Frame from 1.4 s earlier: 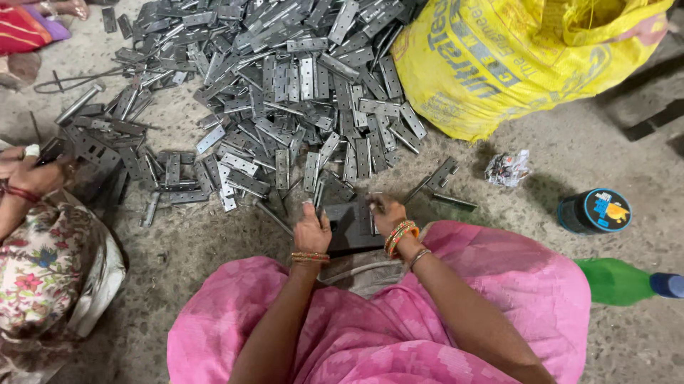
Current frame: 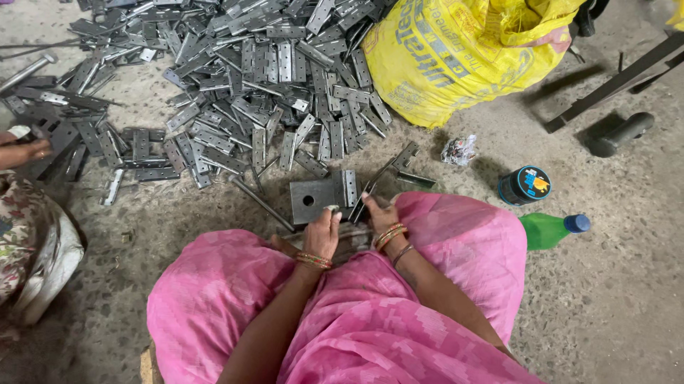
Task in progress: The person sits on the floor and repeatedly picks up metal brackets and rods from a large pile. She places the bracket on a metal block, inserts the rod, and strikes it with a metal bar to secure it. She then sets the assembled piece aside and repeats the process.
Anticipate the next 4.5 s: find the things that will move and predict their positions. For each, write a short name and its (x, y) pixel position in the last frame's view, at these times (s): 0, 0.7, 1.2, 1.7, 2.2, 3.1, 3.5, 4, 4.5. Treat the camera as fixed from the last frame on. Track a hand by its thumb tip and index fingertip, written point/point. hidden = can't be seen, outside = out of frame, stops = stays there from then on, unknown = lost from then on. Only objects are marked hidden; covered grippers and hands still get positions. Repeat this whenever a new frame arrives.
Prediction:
long steel bolt used as a hammer: (262, 204) (262, 204) (245, 195) (299, 115) (344, 166) (404, 115) (374, 134) (358, 154) (350, 176)
assembled steel hinge: (349, 188) (311, 185) (309, 193) stops
assembled steel hinge: (361, 203) (371, 176) (363, 189) (352, 190) (349, 191) (345, 191) (345, 190) (343, 191) (339, 195)
left hand: (339, 215)/(333, 210) (334, 205)/(316, 188) (262, 207)/(244, 206) (294, 166)/(287, 145) (317, 187)/(319, 180) (358, 154)/(359, 141) (337, 159)/(339, 145) (328, 173)/(330, 166) (318, 191)/(323, 181)
right hand: (364, 192)/(363, 193) (361, 182)/(372, 179) (352, 195)/(366, 186) (347, 200)/(355, 195) (344, 198)/(351, 196) (338, 199)/(347, 194) (339, 201)/(347, 199) (335, 197)/(345, 192) (339, 200)/(346, 198)

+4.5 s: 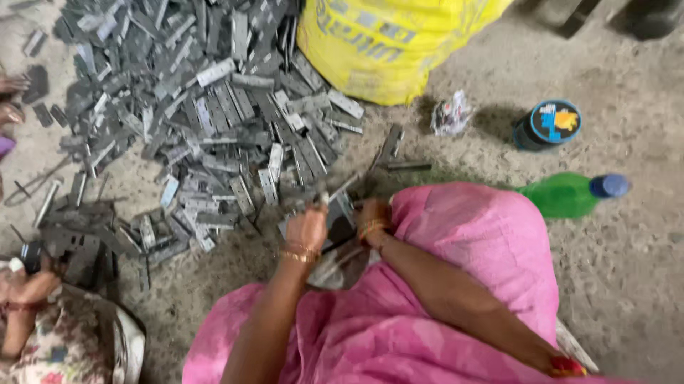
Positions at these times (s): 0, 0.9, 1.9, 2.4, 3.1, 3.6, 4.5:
long steel bolt used as a hammer: (340, 191) (293, 222) (316, 219) (328, 225) (306, 212) (306, 214) (241, 268)
assembled steel hinge: (346, 204) (352, 199) (334, 204) (336, 206) (351, 186) (351, 185) (331, 206)
left hand: (318, 213)/(321, 200) (302, 241)/(305, 253) (319, 235)/(322, 240) (344, 238)/(342, 241) (312, 237)/(305, 229) (313, 237)/(309, 238) (267, 254)/(266, 258)
right hand: (347, 209)/(354, 203) (348, 213)/(359, 194) (338, 210)/(341, 203) (346, 204)/(343, 203) (349, 195)/(360, 177) (352, 196)/(366, 181) (328, 206)/(333, 203)

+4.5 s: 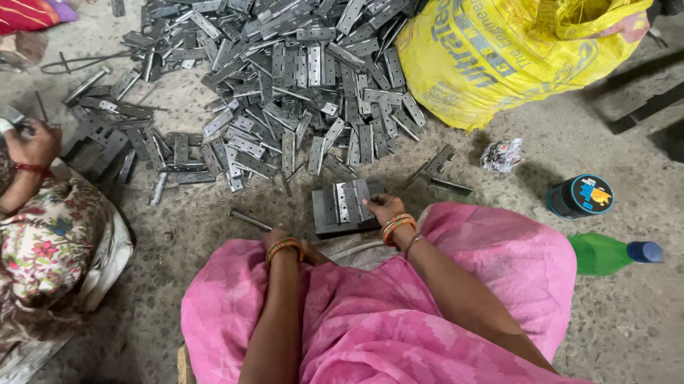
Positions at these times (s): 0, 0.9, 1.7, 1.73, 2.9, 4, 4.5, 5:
steel hinge leaf with holes: hidden hidden (368, 140) (369, 139) (372, 174) (379, 183) (371, 185) (368, 183)
steel hinge leaf with holes: hidden (329, 202) (322, 203) (321, 202) (355, 186) (347, 179) (352, 184) (354, 179)
left hand: (280, 220)/(275, 224) (349, 216)/(332, 213) (333, 204)/(320, 202) (332, 202)/(318, 199) (343, 189)/(348, 192) (351, 198)/(351, 194) (354, 199)/(353, 198) (358, 201)/(358, 192)
right hand: (359, 197)/(363, 197) (340, 174)/(349, 155) (355, 146)/(365, 143) (359, 144)/(367, 143) (396, 142)/(348, 149) (390, 156)/(361, 163) (378, 158)/(356, 170) (375, 161)/(350, 174)

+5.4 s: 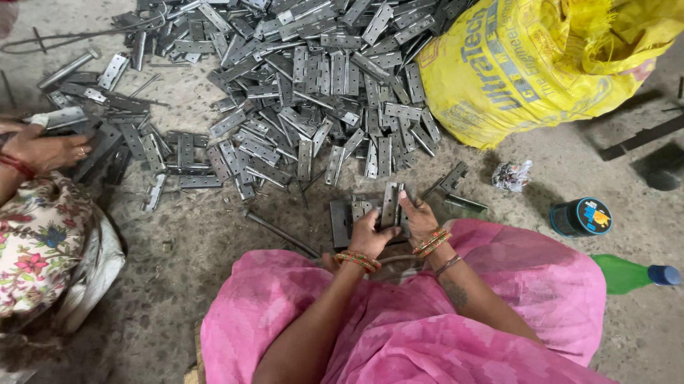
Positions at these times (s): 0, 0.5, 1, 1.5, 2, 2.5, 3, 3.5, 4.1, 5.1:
steel hinge leaf with holes: (403, 203) (398, 229) (528, 177) (513, 186) (492, 183) (480, 184) (480, 184) (451, 196) (432, 215) (427, 218)
steel hinge leaf with holes: (390, 204) (385, 222) (525, 161) (506, 172) (477, 176) (467, 176) (468, 176) (435, 200) (424, 223) (422, 224)
thin steel hinge pin: (433, 188) (433, 188) (430, 195) (426, 189) (435, 207) (465, 218) (445, 216) (415, 199) (439, 213) (452, 221)
left hand: (399, 228)/(386, 217) (376, 251)/(370, 242) (413, 208)/(404, 198) (410, 195)/(409, 194) (422, 225)/(419, 217) (445, 237)/(449, 227) (427, 233)/(431, 223) (396, 215)/(399, 203) (390, 213)/(407, 200) (421, 218)/(423, 212)
right hand: (401, 194)/(393, 197) (388, 227)/(383, 224) (539, 166)/(537, 161) (518, 174)/(517, 172) (498, 170)/(497, 164) (480, 171)/(476, 167) (473, 173)/(471, 167) (444, 198)/(437, 193) (432, 226)/(422, 220) (428, 228)/(422, 224)

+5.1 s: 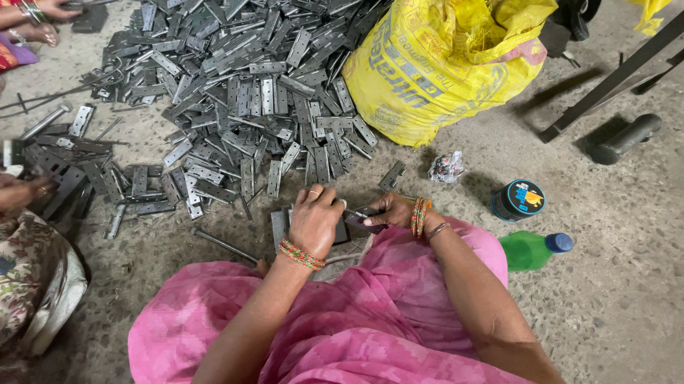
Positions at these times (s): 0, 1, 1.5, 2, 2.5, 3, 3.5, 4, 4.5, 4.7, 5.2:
long steel bolt used as a hammer: (227, 246) (227, 246) (227, 246) (227, 246) (227, 246) (227, 246) (213, 240) (226, 246) (302, 187) (313, 200) (317, 202)
steel hinge leaf with holes: (366, 217) (358, 208) (333, 206) (340, 189) (343, 190) (329, 207) (340, 198) (328, 205) (329, 206) (330, 207) (335, 207)
steel hinge leaf with holes: (361, 223) (355, 223) (344, 215) (326, 182) (338, 192) (326, 209) (336, 197) (325, 206) (326, 207) (328, 209) (333, 209)
thin steel hinge pin: (352, 211) (340, 208) (340, 208) (333, 187) hidden hidden hidden hidden hidden hidden hidden
left hand: (336, 214)/(339, 208) (326, 206)/(331, 192) (321, 214)/(325, 215) (322, 210)/(327, 212) (337, 211)/(337, 206) (262, 222)/(259, 220) (252, 233)/(241, 236) (230, 246)/(231, 253) (299, 228)/(292, 211) (308, 238)/(305, 237) (309, 237)/(307, 237)
right hand: (366, 226)/(363, 223) (356, 223)/(352, 218) (323, 198)/(321, 180) (331, 175)/(332, 171) (340, 192)/(341, 180) (327, 210)/(326, 201) (337, 194)/(343, 193) (324, 207)/(326, 196) stops

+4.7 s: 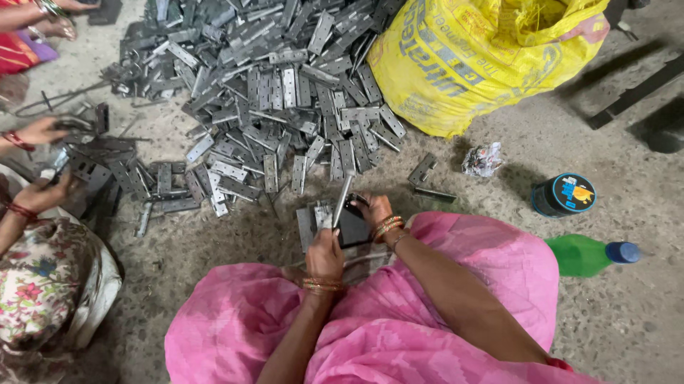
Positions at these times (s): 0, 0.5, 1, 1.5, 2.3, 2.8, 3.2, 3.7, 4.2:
long steel bolt used as a hammer: (342, 199) (346, 201) (237, 243) (252, 240) stops
assembled steel hinge: (323, 218) (323, 218) (323, 218) (321, 217) (347, 221) (363, 193) (359, 203) (340, 217) outside
steel hinge leaf with holes: (357, 202) (362, 202) (381, 208) (384, 209) (357, 215) (366, 189) (361, 200) (349, 195) (173, 314)
steel hinge leaf with holes: (355, 204) (359, 204) (377, 208) (380, 209) (345, 217) (361, 191) (357, 202) (352, 207) (177, 320)
left hand: (336, 235)/(332, 234) (337, 234)/(334, 234) (253, 241)/(260, 241) (329, 220)/(303, 215) (346, 218)/(327, 212) (310, 230)/(304, 226) (314, 233)/(308, 230) (356, 225)/(356, 212) (198, 327)/(191, 309)
right hand: (350, 199)/(351, 189) (351, 199)/(354, 191) (379, 186)/(385, 193) (373, 194)/(377, 193) (353, 197)/(343, 210) (352, 193)/(355, 186) (346, 201)/(352, 188) (343, 204)/(341, 198) (356, 192)/(339, 173)

